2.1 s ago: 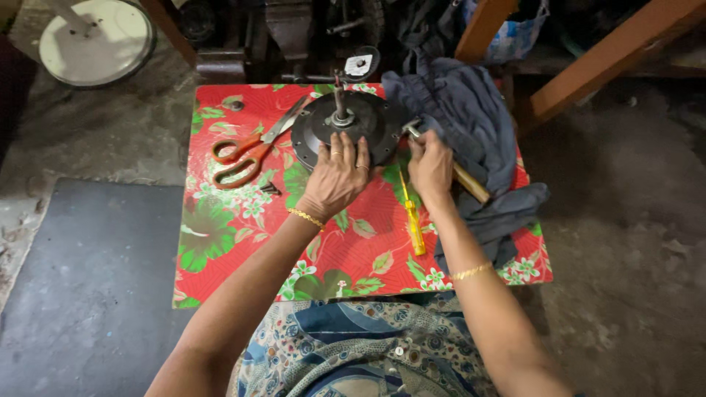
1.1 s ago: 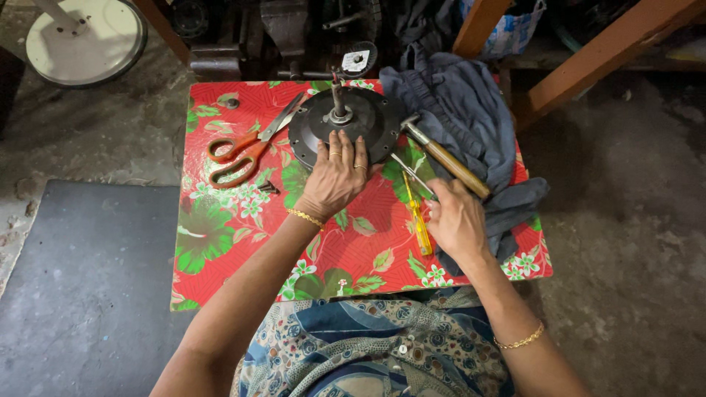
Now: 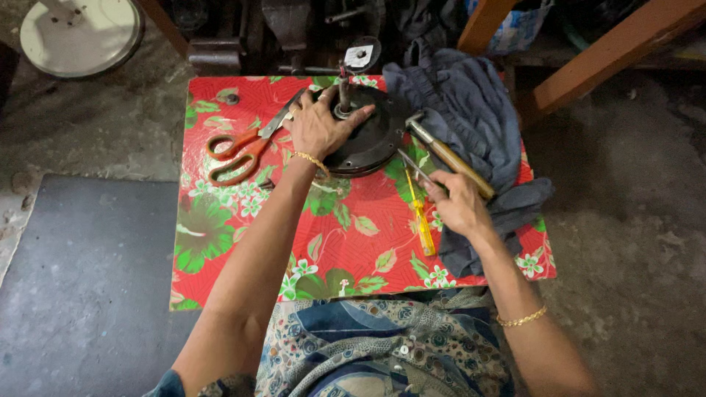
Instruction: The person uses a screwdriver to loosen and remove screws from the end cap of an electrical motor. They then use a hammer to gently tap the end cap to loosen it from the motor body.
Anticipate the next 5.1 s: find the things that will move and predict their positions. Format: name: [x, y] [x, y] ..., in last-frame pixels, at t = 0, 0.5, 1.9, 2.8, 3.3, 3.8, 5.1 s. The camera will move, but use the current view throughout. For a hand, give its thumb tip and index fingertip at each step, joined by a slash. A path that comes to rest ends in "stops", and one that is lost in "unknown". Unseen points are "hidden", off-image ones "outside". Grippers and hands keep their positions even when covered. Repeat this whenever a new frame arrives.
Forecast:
yellow-handled screwdriver: [419, 213] [419, 213] [419, 213] [419, 213] [419, 213] [419, 213] [261, 217]
green-handled screwdriver: [440, 189] [429, 197] [453, 213] [448, 169] [437, 176] [430, 184] [438, 173]
left hand: [371, 115]/[335, 87] [359, 116]/[326, 87] [353, 124]/[346, 96] [352, 127]/[344, 93] [351, 126]/[343, 92] [350, 128]/[342, 92] [268, 220]/[275, 203]
right hand: [427, 184]/[424, 182] [426, 187]/[414, 193] [443, 208]/[441, 219] [434, 165]/[442, 166] [419, 165]/[429, 187] [418, 167]/[425, 193] [426, 159]/[429, 185]

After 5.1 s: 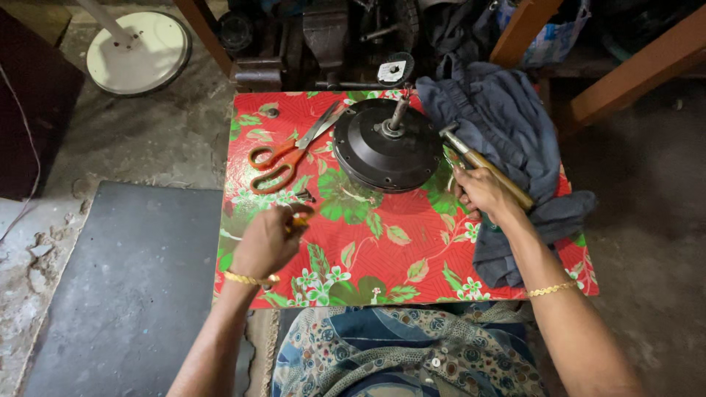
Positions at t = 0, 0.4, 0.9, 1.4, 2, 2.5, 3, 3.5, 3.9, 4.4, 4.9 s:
yellow-handled screwdriver: [298, 222] [281, 187] [270, 169] [288, 186] [287, 175] [289, 177] [271, 152] [273, 161] [277, 167] [276, 163] [281, 150]
left hand: [304, 225]/[310, 209] [285, 198]/[287, 176] [266, 180]/[281, 166] [283, 201]/[289, 182] [289, 172]/[276, 195] [289, 174]/[288, 199] [278, 157]/[278, 145] [283, 167]/[281, 158] [289, 171]/[285, 163] [289, 163]/[274, 169] [292, 158]/[282, 157]

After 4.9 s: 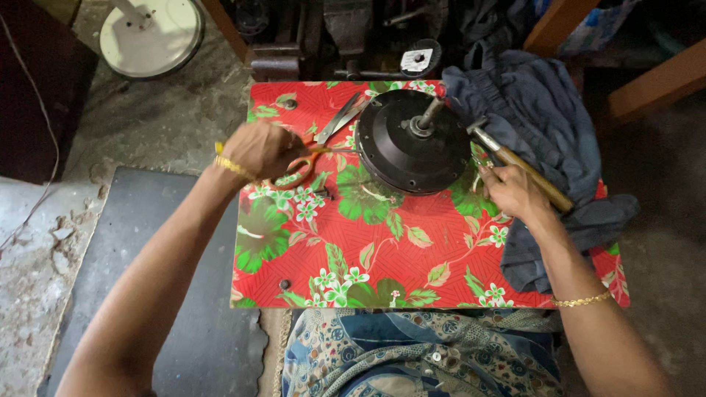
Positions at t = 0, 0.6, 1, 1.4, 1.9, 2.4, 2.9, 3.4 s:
yellow-handled screwdriver: [293, 149] [285, 155] [287, 159] [294, 167] [296, 170] [300, 168] [288, 168] [307, 163]
green-handled screwdriver: [500, 182] [506, 174] [515, 178] [509, 178] [503, 179] [501, 175] [515, 170] [520, 166]
left hand: [305, 157]/[294, 156] [300, 160]/[283, 162] [299, 166]/[290, 165] [303, 166]/[293, 170] [302, 167]/[299, 176] [304, 169]/[304, 175] [298, 171]/[297, 168] [305, 167]/[298, 169]
right hand: [481, 169]/[489, 195] [487, 162]/[491, 160] [487, 158]/[495, 164] [484, 157]/[493, 165] [479, 155]/[491, 167] [476, 155]/[482, 180] [478, 151]/[489, 155] [481, 153]/[490, 157]

